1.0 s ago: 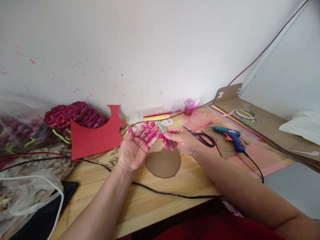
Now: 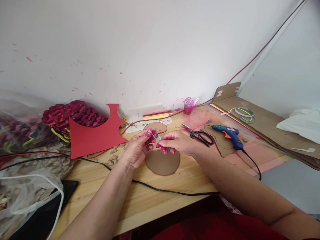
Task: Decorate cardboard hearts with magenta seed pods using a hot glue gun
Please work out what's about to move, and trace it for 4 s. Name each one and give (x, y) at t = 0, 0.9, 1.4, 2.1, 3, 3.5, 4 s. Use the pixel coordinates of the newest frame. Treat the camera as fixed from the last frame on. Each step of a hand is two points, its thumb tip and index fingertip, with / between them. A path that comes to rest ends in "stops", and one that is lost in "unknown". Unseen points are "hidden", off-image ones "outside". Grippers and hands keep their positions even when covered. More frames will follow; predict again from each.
light blue cord loop: (156, 136) (155, 137) (156, 136) (151, 134) (146, 130) (143, 130) (136, 127)
pink cord: (199, 126) (199, 128) (199, 127) (198, 127) (182, 137) (180, 136) (178, 133)
left hand: (152, 131)/(155, 133) (158, 134)/(154, 131) (160, 138)/(156, 127) (156, 133)/(151, 124) (152, 133)/(144, 124) (149, 131)/(141, 125) (144, 128)/(135, 121)
right hand: (158, 143)/(157, 148) (157, 146)/(159, 153) (157, 146)/(158, 152) (157, 143)/(156, 148) (221, 139)/(224, 132) (212, 136)/(221, 119) (217, 138)/(226, 122)

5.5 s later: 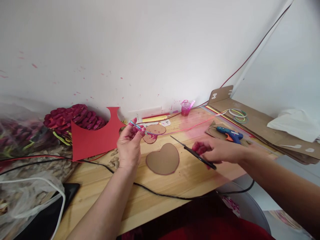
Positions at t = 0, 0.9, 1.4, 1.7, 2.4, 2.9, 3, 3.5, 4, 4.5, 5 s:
light blue cord loop: (138, 127) (144, 128) (142, 128) (144, 130) (144, 130) (145, 130) (145, 131) (147, 130) (153, 132) (155, 132) (157, 133)
black scissors: (195, 154) (168, 152) (197, 137) (200, 144) (205, 142) stops
pink cord: (182, 130) (188, 131) (176, 134) (176, 134) (191, 128) (250, 76) (245, 86) (233, 107) (228, 108) stops
yellow cord: (231, 112) (231, 112) (231, 112) (231, 112) (231, 112) (230, 104) (232, 106) (223, 103) stops
left hand: (145, 128)/(135, 119) (151, 131)/(141, 118) (150, 131)/(139, 119) (151, 132)/(142, 122) (152, 132)/(142, 121) (152, 133)/(143, 122) (152, 133)/(143, 123) (153, 134)/(145, 124) (160, 136)/(152, 124) (161, 139)/(155, 124) (163, 139)/(158, 127)
right hand: (197, 160)/(194, 156) (171, 132)/(166, 162) (185, 141)/(196, 144) (201, 145)/(207, 146) (190, 131)/(193, 129) (261, 71)/(255, 68) (250, 85)/(245, 85) (233, 110)/(237, 112) (179, 138)/(177, 141) (160, 143)/(160, 147) (161, 144)/(161, 148)

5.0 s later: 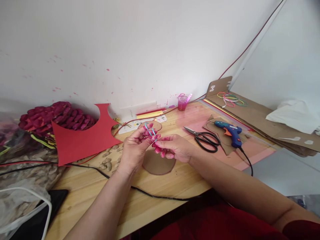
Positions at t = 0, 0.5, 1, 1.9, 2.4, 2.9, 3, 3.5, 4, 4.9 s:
left hand: (157, 138)/(152, 125) (157, 137)/(155, 138) (156, 139)/(154, 143) (155, 135)/(154, 142) (152, 135)/(153, 142) (159, 141)/(158, 139) (160, 143)/(158, 139) (156, 140)/(154, 143) (151, 135)/(152, 137) (159, 141)/(157, 140)

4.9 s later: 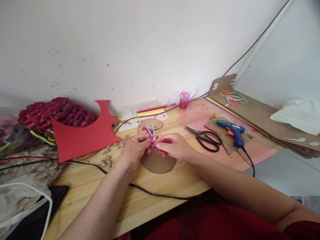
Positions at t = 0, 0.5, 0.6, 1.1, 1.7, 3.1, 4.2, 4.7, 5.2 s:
light blue cord loop: (151, 131) (151, 131) (152, 132) (153, 131) (152, 131) (155, 134) (150, 131) (153, 132) (159, 140)
left hand: (160, 140)/(158, 138) (159, 138)/(157, 138) (159, 138)/(157, 138) (160, 143)/(160, 139) (160, 139)/(158, 139) (161, 142)/(157, 143) (157, 137)/(153, 139) (159, 138)/(154, 142) (163, 147)/(157, 151)
right hand: (156, 145)/(157, 150) (155, 145)/(156, 149) (155, 145)/(156, 149) (155, 146)/(157, 151) (155, 145)/(157, 150) (157, 140)/(157, 143) (163, 142)/(165, 146) (233, 137)/(243, 140) (236, 140)/(239, 142)

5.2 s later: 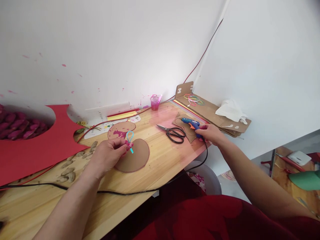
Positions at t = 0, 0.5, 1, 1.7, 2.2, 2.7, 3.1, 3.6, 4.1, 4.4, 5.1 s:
light blue cord loop: (130, 140) (129, 143) (123, 141) (127, 142) (125, 144) (122, 141) (126, 142) (88, 126) (85, 123) (120, 132) (125, 135)
blue hot glue gun: (193, 125) (193, 123) (173, 129) (148, 140) (147, 139) (148, 138) (153, 136) (166, 133) (163, 135) stops
large cardboard heart with printed back: (133, 157) (133, 157) (133, 157) (133, 157) (133, 157) (133, 157) (133, 157) (45, 158) (43, 165) (135, 161) (137, 164)
left hand: (134, 146)/(129, 151) (130, 149)/(125, 155) (127, 145)/(124, 149) (125, 148)/(125, 152) (121, 149)/(120, 155) (119, 147)/(117, 153) (126, 147)/(123, 152) (89, 130)/(92, 132) (88, 127)/(93, 133) (122, 136)/(122, 141) (124, 140)/(124, 143)
right hand: (195, 132)/(196, 133) (194, 135)/(194, 132) (166, 142)/(173, 149) (146, 148)/(157, 154) (146, 148)/(157, 155) (149, 144)/(150, 150) (154, 140)/(152, 145) (163, 137)/(162, 141) (161, 138)/(161, 142) (164, 135)/(162, 141) (161, 136)/(160, 143)

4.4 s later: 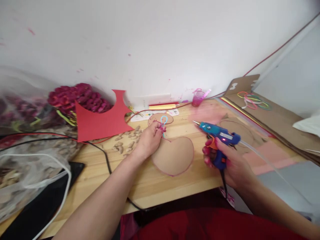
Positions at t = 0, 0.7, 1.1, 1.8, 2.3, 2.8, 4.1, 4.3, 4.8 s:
light blue cord loop: (163, 123) (166, 127) (161, 121) (149, 115) (154, 117) (146, 112) (188, 171) stops
blue hot glue gun: (221, 136) (216, 137) (217, 138) (189, 144) (185, 151) (209, 142) (192, 135) stops
large cardboard heart with printed back: (173, 155) (172, 158) (172, 154) (146, 158) (143, 163) (173, 147) stops
left hand: (165, 127)/(164, 133) (164, 131)/(163, 135) (161, 126)/(162, 128) (155, 115)/(152, 129) (155, 115)/(155, 128) (151, 115)/(149, 120) (179, 165)/(184, 173) stops
right hand: (215, 139)/(209, 144) (210, 139)/(204, 146) (211, 140)/(204, 146) (189, 149)/(178, 147) (187, 159)/(174, 158) (204, 146)/(197, 143) (187, 141)/(198, 150) (187, 141)/(200, 150) (186, 140)/(201, 149)

